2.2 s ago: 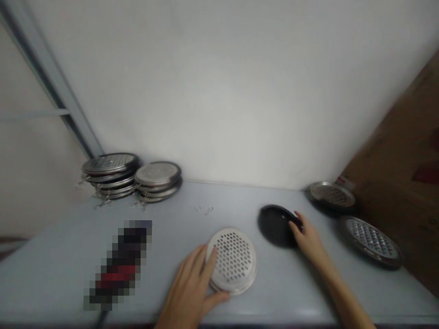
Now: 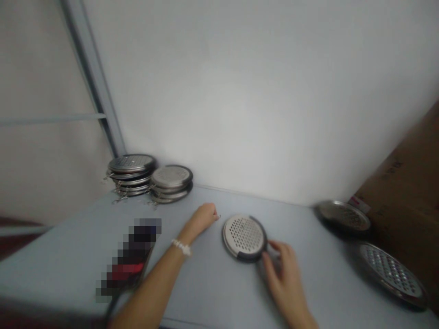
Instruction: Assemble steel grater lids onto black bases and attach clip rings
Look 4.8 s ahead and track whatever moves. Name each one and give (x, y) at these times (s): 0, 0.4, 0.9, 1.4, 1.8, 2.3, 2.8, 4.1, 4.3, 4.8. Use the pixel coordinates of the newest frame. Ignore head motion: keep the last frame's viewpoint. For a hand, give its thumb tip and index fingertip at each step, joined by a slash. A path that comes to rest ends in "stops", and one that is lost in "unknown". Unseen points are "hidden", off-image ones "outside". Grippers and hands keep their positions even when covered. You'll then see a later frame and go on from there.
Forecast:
small metal clip: (218, 216) (235, 209) (243, 214) (246, 214) (244, 218) (247, 219) (248, 218) (248, 224) (249, 222) (249, 220)
small metal ring: (206, 215) (206, 215) (206, 215) (207, 214) (224, 210) (245, 218) (246, 218) (246, 224) (247, 222) (248, 220)
left hand: (222, 215)/(220, 209) (238, 214)/(238, 207) (237, 210)/(238, 215) (213, 210)/(210, 206) (226, 213)/(227, 209) (247, 218)/(247, 221) (250, 217)/(248, 217) (250, 231)/(249, 224) (252, 227)/(248, 225) (252, 220)/(248, 220)
right hand: (266, 254)/(266, 244) (241, 217)/(241, 209) (246, 221)/(242, 219) (248, 220)/(243, 214) (246, 221)/(241, 223) (248, 224)/(242, 221) (253, 226)/(245, 217) (249, 227)/(243, 230) (250, 227)/(244, 228) (255, 230)/(244, 219)

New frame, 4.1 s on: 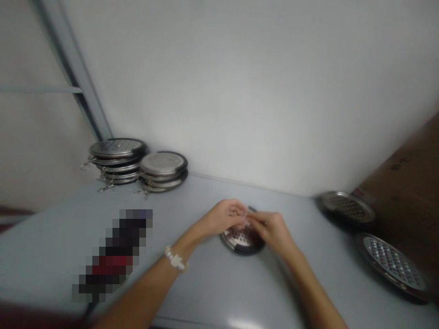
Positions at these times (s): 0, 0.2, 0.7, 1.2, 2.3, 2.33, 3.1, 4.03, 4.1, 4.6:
left hand: (249, 222)/(248, 215) (251, 218)/(247, 216) (252, 211)/(247, 211) (250, 211)/(247, 209) (248, 207)/(245, 214) (248, 207)/(244, 214) (248, 208)/(245, 216) (249, 207)/(249, 213) (249, 208)/(248, 212) (245, 210)/(247, 209)
right hand: (248, 218)/(241, 221) (249, 218)/(242, 219) (254, 222)/(243, 210) (251, 215)/(244, 214) (248, 216)/(241, 220) (248, 216)/(241, 221) (247, 217)/(241, 223) (248, 215)/(242, 219) (249, 213)/(243, 220) (247, 209)/(247, 224)

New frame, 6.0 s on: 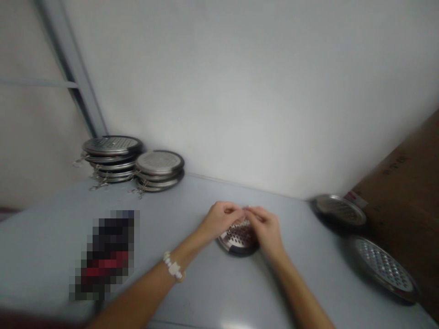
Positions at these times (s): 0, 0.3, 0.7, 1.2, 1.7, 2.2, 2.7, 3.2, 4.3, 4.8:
left hand: (245, 215)/(243, 220) (245, 215)/(244, 220) (245, 221)/(244, 219) (245, 217)/(245, 222) (239, 216)/(239, 224) (237, 217)/(235, 222) (238, 219)/(236, 223) (238, 220)/(236, 224) (248, 213)/(243, 210) (246, 215)/(246, 210)
right hand: (244, 212)/(240, 212) (244, 213)/(239, 213) (245, 212)/(239, 212) (246, 214)/(238, 213) (245, 215)/(236, 215) (246, 222)/(239, 228) (248, 219)/(239, 209) (247, 219)/(240, 221) (250, 210)/(246, 211) (248, 210)/(245, 212)

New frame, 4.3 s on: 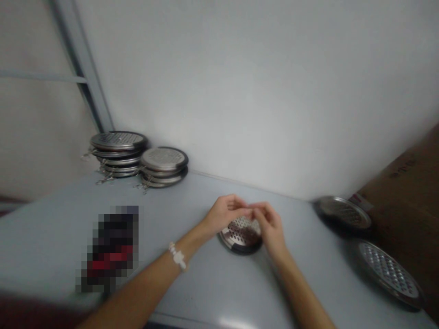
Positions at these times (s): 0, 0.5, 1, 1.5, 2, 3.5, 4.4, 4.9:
perforated steel grater lid: (239, 229) (239, 229) (239, 229) (239, 229) (239, 229) (235, 222) stops
round black base: (244, 234) (244, 234) (244, 234) (244, 234) (244, 234) (235, 214) stops
small metal clip: (250, 208) (252, 209) (247, 211) (247, 209) (248, 208) (240, 214) (235, 229) (235, 229)
small metal ring: hidden hidden hidden hidden hidden (238, 214) (234, 229) (234, 229)
left hand: (252, 212)/(247, 209) (250, 214)/(250, 209) (248, 214)/(246, 209) (246, 209)/(250, 211) (251, 219)/(250, 211) (237, 214)/(241, 214) (229, 230)/(234, 235) (230, 231)/(233, 237)
right hand: (254, 209)/(250, 210) (253, 209)/(249, 211) (250, 210)/(246, 213) (241, 217)/(245, 205) (250, 209)/(249, 211) (240, 214)/(242, 218) (241, 232)/(235, 234) (242, 234)/(234, 238)

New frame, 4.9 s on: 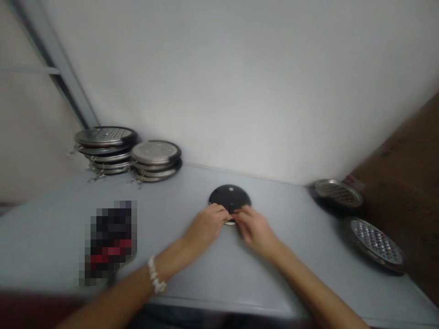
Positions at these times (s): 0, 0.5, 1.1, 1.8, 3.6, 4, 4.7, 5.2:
perforated steel grater lid: (230, 210) (230, 210) (232, 210) (232, 208) (108, 130) (104, 127) stops
round black base: (230, 202) (230, 202) (234, 202) (233, 200) (114, 137) (108, 132) stops
perforated steel grater lid: (376, 242) (376, 242) (376, 242) (376, 242) (376, 242) (376, 242) (356, 234) (264, 219)
grey perforated disc: hidden hidden hidden hidden hidden hidden (357, 234) (263, 216)
round cream metal tray: hidden hidden hidden hidden hidden hidden (356, 239) (294, 217)
round black base: (374, 251) (374, 251) (374, 251) (374, 251) (374, 251) (374, 251) (355, 243) (305, 223)
left hand: (227, 218)/(231, 224) (231, 205)/(234, 210) (233, 198)/(240, 193) (234, 195)/(239, 194) (86, 109)/(86, 109) unknown
right hand: (238, 220)/(231, 225) (240, 218)/(236, 226) (241, 219)/(234, 224) (243, 218)/(239, 224) (248, 221)/(242, 220) (269, 210)/(264, 206) (345, 248)/(365, 242) (277, 241)/(274, 221)

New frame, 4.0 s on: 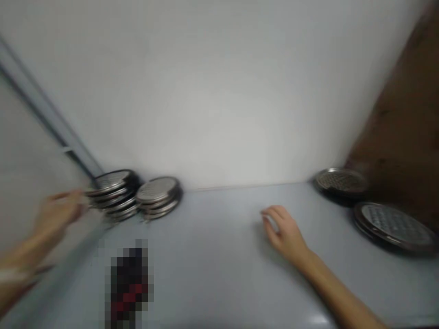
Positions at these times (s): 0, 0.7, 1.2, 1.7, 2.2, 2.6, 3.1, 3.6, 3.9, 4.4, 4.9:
perforated steel grater lid: (396, 226) (371, 221) (268, 229) (224, 229) stops
grey perforated disc: hidden (372, 220) (268, 226) (222, 228) (222, 229) (221, 230) (231, 282) (222, 263) (208, 256) (246, 296) (245, 284)
round cream metal tray: hidden (371, 227) (297, 220) (294, 219) (277, 229) (271, 246) (246, 287) stops
round black base: (394, 235) (372, 232) (308, 223) (307, 223) (292, 228) (289, 220) (294, 222) stops
right hand: (269, 219)/(263, 216) (365, 239)/(386, 228) (287, 249)/(279, 228) (305, 245)/(294, 232) (306, 238)/(293, 226) (280, 222)/(283, 224) (271, 264)/(275, 277) (273, 257)/(277, 276) (273, 258)/(276, 275) (273, 258)/(277, 276) (273, 268)/(277, 278)

